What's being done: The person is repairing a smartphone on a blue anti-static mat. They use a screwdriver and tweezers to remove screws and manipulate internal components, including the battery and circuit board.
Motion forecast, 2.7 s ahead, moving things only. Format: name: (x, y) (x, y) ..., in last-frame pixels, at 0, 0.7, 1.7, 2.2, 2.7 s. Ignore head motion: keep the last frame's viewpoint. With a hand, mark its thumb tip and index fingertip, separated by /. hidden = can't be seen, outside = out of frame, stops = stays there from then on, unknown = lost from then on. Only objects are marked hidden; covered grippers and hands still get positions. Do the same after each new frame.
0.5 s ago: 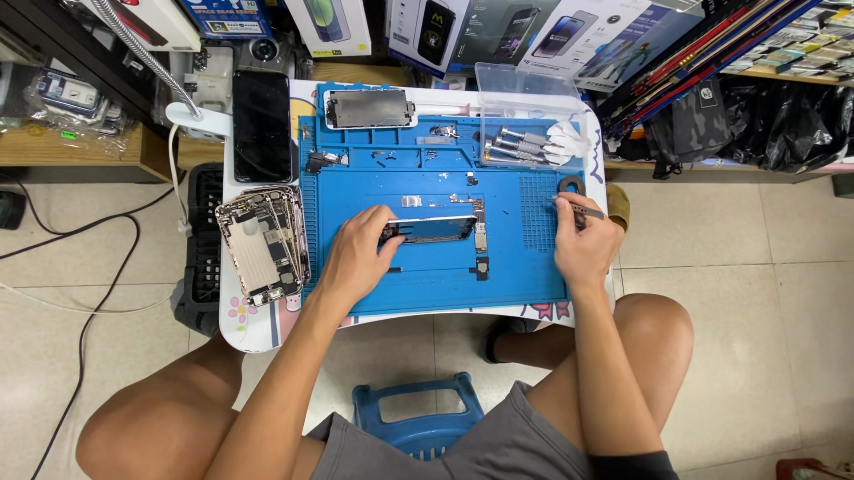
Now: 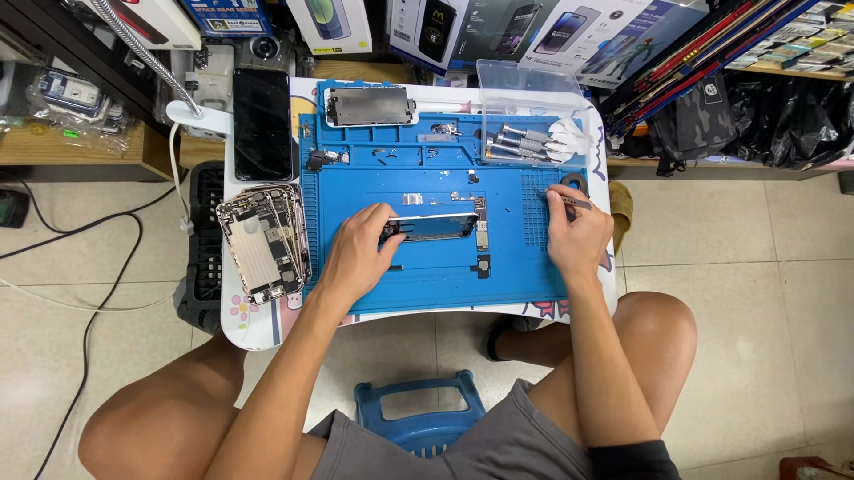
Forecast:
metal tweezers: (571, 201) (574, 201) (418, 262) stops
right hand: (557, 190)/(552, 187) (558, 193)/(555, 189) (412, 260)/(402, 255) stops

